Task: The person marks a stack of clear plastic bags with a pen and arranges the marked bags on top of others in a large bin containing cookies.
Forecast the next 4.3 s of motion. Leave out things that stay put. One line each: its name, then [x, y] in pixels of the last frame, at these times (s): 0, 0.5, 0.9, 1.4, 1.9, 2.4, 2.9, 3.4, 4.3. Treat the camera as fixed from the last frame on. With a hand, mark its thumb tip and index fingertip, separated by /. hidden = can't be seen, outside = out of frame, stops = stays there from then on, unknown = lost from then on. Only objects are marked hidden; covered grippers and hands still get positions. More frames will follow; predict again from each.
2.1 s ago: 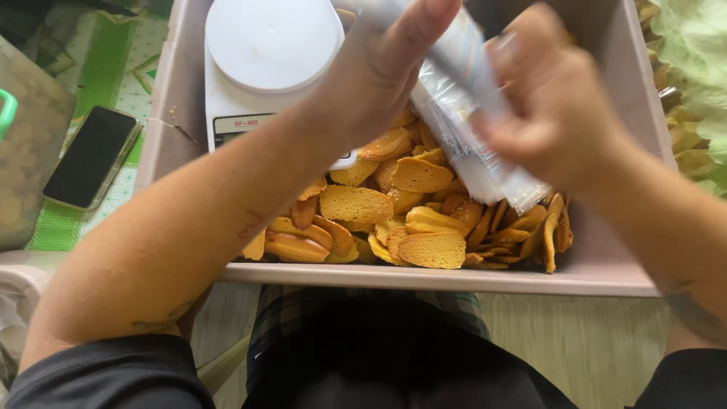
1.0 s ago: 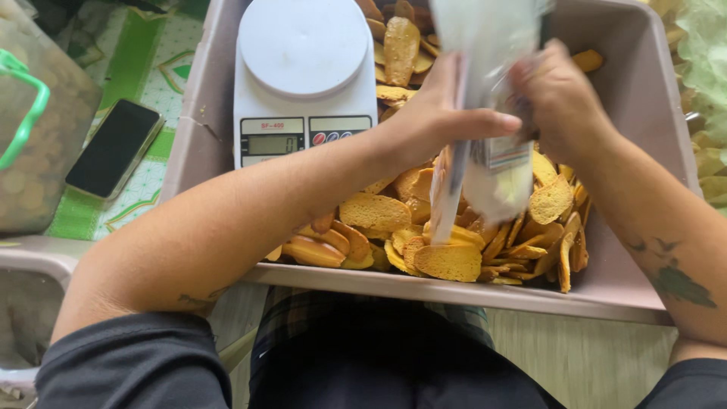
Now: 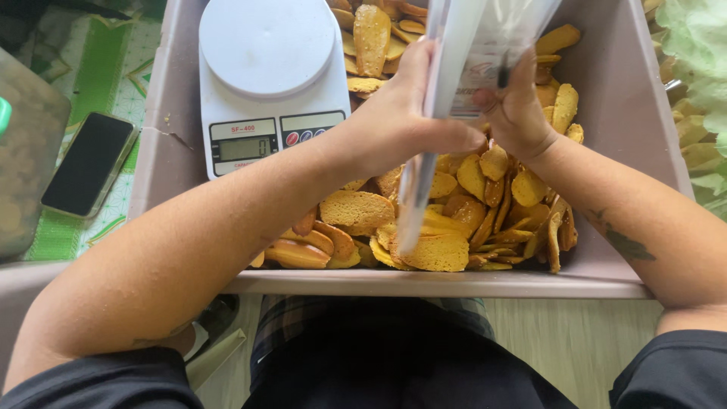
pen with black grip: [503, 73] [536, 28] [612, 110] [471, 74] [511, 49] [442, 104] [443, 120] [442, 105] [657, 151]
loose stack of clear cookie bags: [437, 97] [428, 100] [409, 77] [404, 61] [451, 40] [385, 20] [385, 34] [392, 48] [349, 162]
wrapped pack of cookie bags: [500, 40] [491, 70] [577, 128] [563, 115] stops
left hand: [469, 144]/[447, 44] [464, 131]/[456, 62] [422, 52]/[476, 8] [440, 35]/[414, 5] [464, 143]/[411, 4] [446, 116]/[435, 47] [426, 128]/outside [444, 137]/outside [378, 235]/[422, 157]
right hand: [473, 93]/[527, 40] [508, 72]/[517, 19] [597, 143]/[605, 121] [472, 120]/[489, 33] [494, 73]/[488, 54] [414, 170]/[430, 92] [394, 186]/[420, 106] [395, 176]/[419, 96] [713, 207]/[631, 133]

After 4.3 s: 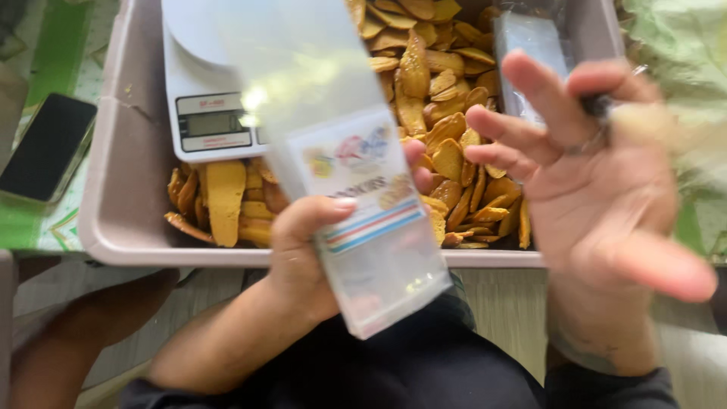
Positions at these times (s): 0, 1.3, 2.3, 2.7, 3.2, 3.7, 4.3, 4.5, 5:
pen with black grip: [630, 116] [542, 298] [558, 282] [557, 280] [530, 265] [607, 275] [522, 299] stops
loose stack of clear cookie bags: [329, 131] [344, 158] [336, 153] [336, 154] [362, 192] [335, 146] [343, 152] [345, 153] [348, 155]
single clear cookie bag: hidden hidden hidden hidden [397, 160] [432, 111] stops
left hand: [359, 203]/[404, 130] [367, 260]/[418, 165] [361, 256]/[417, 162] [362, 259]/[420, 164] [402, 238]/[425, 181] [339, 217]/[395, 145] [351, 233]/[411, 162] [351, 236]/[416, 166] [354, 240]/[416, 166]
right hand: [681, 167]/[607, 101] [451, 238]/[472, 264] [476, 212]/[480, 242] [476, 214]/[481, 238] [461, 208]/[514, 182] [531, 195]/[533, 177] [448, 247]/[466, 256] stops

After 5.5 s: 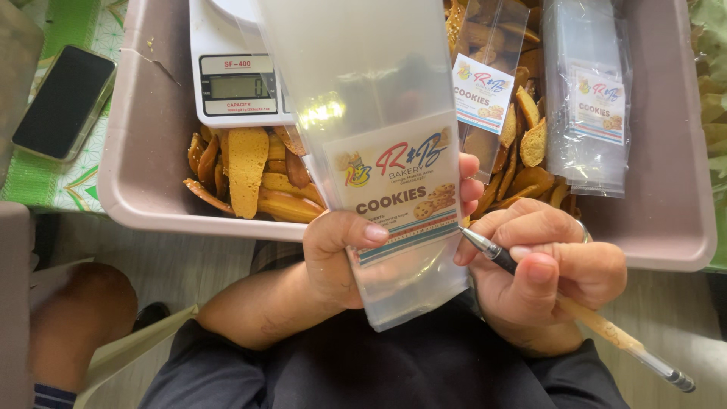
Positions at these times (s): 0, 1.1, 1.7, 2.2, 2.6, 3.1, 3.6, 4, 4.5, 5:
pen with black grip: [574, 307] [579, 292] [587, 269] [653, 242] [573, 287] [564, 297] [562, 297] [584, 286] [579, 289] [562, 269]
loose stack of clear cookie bags: [381, 131] [374, 132] [405, 177] [382, 128] [378, 133] [377, 129] [380, 132] [366, 129] [368, 132] [384, 167]
single clear cookie bag: hidden hidden [481, 126] [464, 106] stops
left hand: [374, 233]/[450, 157] [378, 233]/[447, 147] [422, 217]/[458, 163] [380, 188]/[448, 136] [375, 203]/[452, 155] [378, 207]/[451, 153] [377, 208]/[449, 156] [376, 210]/[445, 152] [379, 215]/[447, 153] [422, 210]/[447, 138]
right hand: [537, 264]/[553, 246] [508, 213]/[523, 233] [512, 187]/[580, 179] [562, 188]/[559, 168] [491, 242]/[505, 235] [468, 228]/[486, 249] [478, 229]/[495, 245] [499, 209]/[509, 233] [489, 206]/[500, 232] [490, 209]/[549, 186]

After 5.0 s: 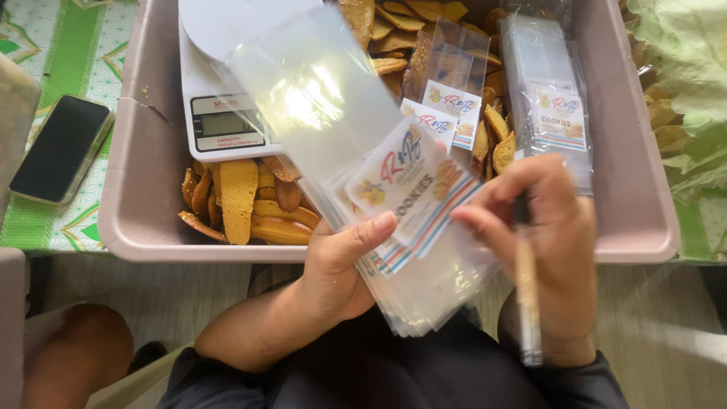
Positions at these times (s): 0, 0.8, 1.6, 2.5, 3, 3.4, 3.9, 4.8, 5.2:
pen with black grip: [526, 261] [592, 283] [521, 286] [539, 279] [535, 281] [620, 228] [598, 267] [519, 286] [527, 285]
loose stack of clear cookie bags: [358, 182] [337, 149] [336, 159] [327, 151] [329, 157] [361, 210] [345, 169] [348, 156] [344, 157]
single clear cookie bag: [386, 159] [415, 116] [415, 116] [415, 116] [415, 116] [415, 116] hidden hidden hidden
single clear cookie bag: hidden hidden hidden hidden hidden [501, 104] [413, 121] stops
left hand: [392, 217]/[414, 152] [340, 205]/[399, 143] [328, 210]/[404, 160] [319, 210]/[402, 162] [339, 213]/[395, 143] [313, 196]/[411, 172] [336, 206]/[396, 147] [347, 221]/[411, 154] [343, 225]/[412, 153]
right hand: [458, 212]/[508, 188] [582, 252]/[502, 211] [427, 229]/[446, 247] [453, 212]/[466, 231] [483, 212]/[510, 207] [565, 150]/[601, 154] [546, 211]/[514, 182] [438, 233]/[458, 243] [453, 233]/[471, 236]

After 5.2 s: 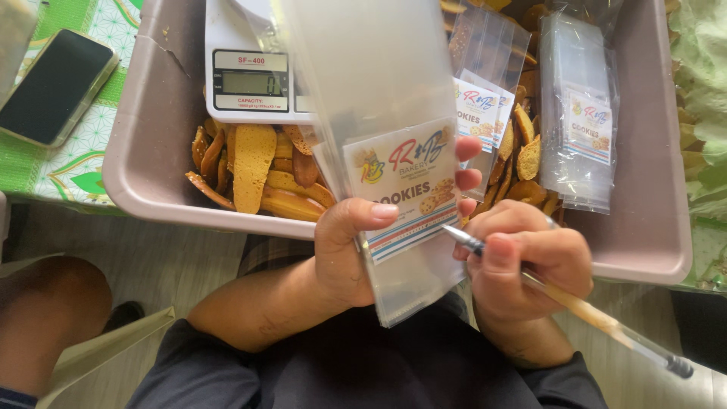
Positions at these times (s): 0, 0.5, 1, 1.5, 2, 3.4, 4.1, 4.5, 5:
pen with black grip: [566, 299] [573, 294] [575, 279] [700, 235] [509, 218] [565, 320] [570, 315] [574, 309] [590, 308]
loose stack of clear cookie bags: [389, 136] [385, 135] [397, 143] [375, 179] [358, 150] [417, 149] [415, 145] [407, 137] [404, 131]
single clear cookie bag: hidden hidden hidden [573, 90] [490, 131] stops
left hand: [383, 210]/[457, 143] [379, 209]/[451, 138] [398, 205]/[461, 132] [357, 178]/[445, 155] [351, 172]/[418, 128] [413, 227]/[473, 182] [406, 225]/[470, 172] [404, 220]/[467, 171] [413, 229]/[468, 158]
right hand: [492, 234]/[507, 239] [503, 216]/[519, 235] [516, 214]/[541, 214] [635, 175]/[637, 173] [484, 192]/[516, 170] [486, 254]/[498, 260] [496, 253]/[509, 254] [508, 237]/[517, 246] [550, 241]/[562, 238]

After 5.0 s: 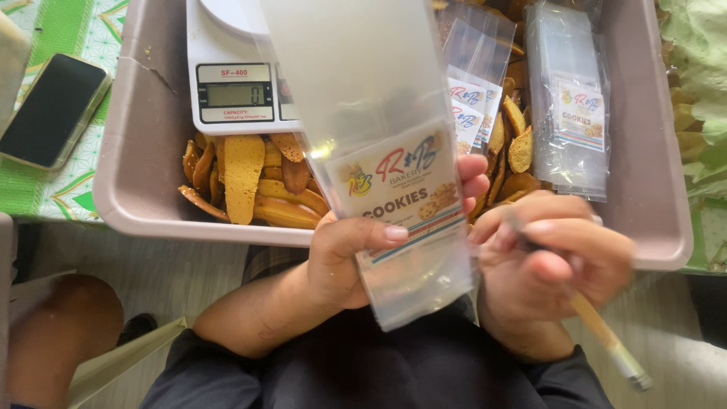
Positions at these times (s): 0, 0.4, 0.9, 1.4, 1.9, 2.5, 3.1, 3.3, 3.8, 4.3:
pen with black grip: [579, 304] [570, 292] [691, 265] [570, 234] [545, 298] [532, 309] [554, 304] [553, 298] [513, 276] [598, 267]
loose stack of clear cookie bags: [384, 136] [389, 141] [329, 143] [331, 133] [369, 135] [367, 138] [360, 135] [359, 134] [356, 140] [345, 157]
single clear cookie bag: hidden [405, 158] [629, 83] [443, 103] stops
left hand: [396, 234]/[452, 158] [415, 220]/[457, 155] [340, 215]/[407, 140] [308, 200]/[405, 138] [358, 201]/[438, 159] [365, 211]/[439, 150] [365, 213]/[434, 150] [364, 215]/[431, 145] [380, 222]/[444, 154] [370, 230]/[424, 158]
right hand: [535, 238]/[550, 234] [479, 231]/[533, 210] [652, 171]/[686, 168] [517, 174]/[531, 147] [464, 247]/[479, 243] [443, 235]/[464, 251] [479, 224]/[490, 246] [481, 219]/[490, 244] [436, 250]/[498, 203] [535, 193]/[593, 182]

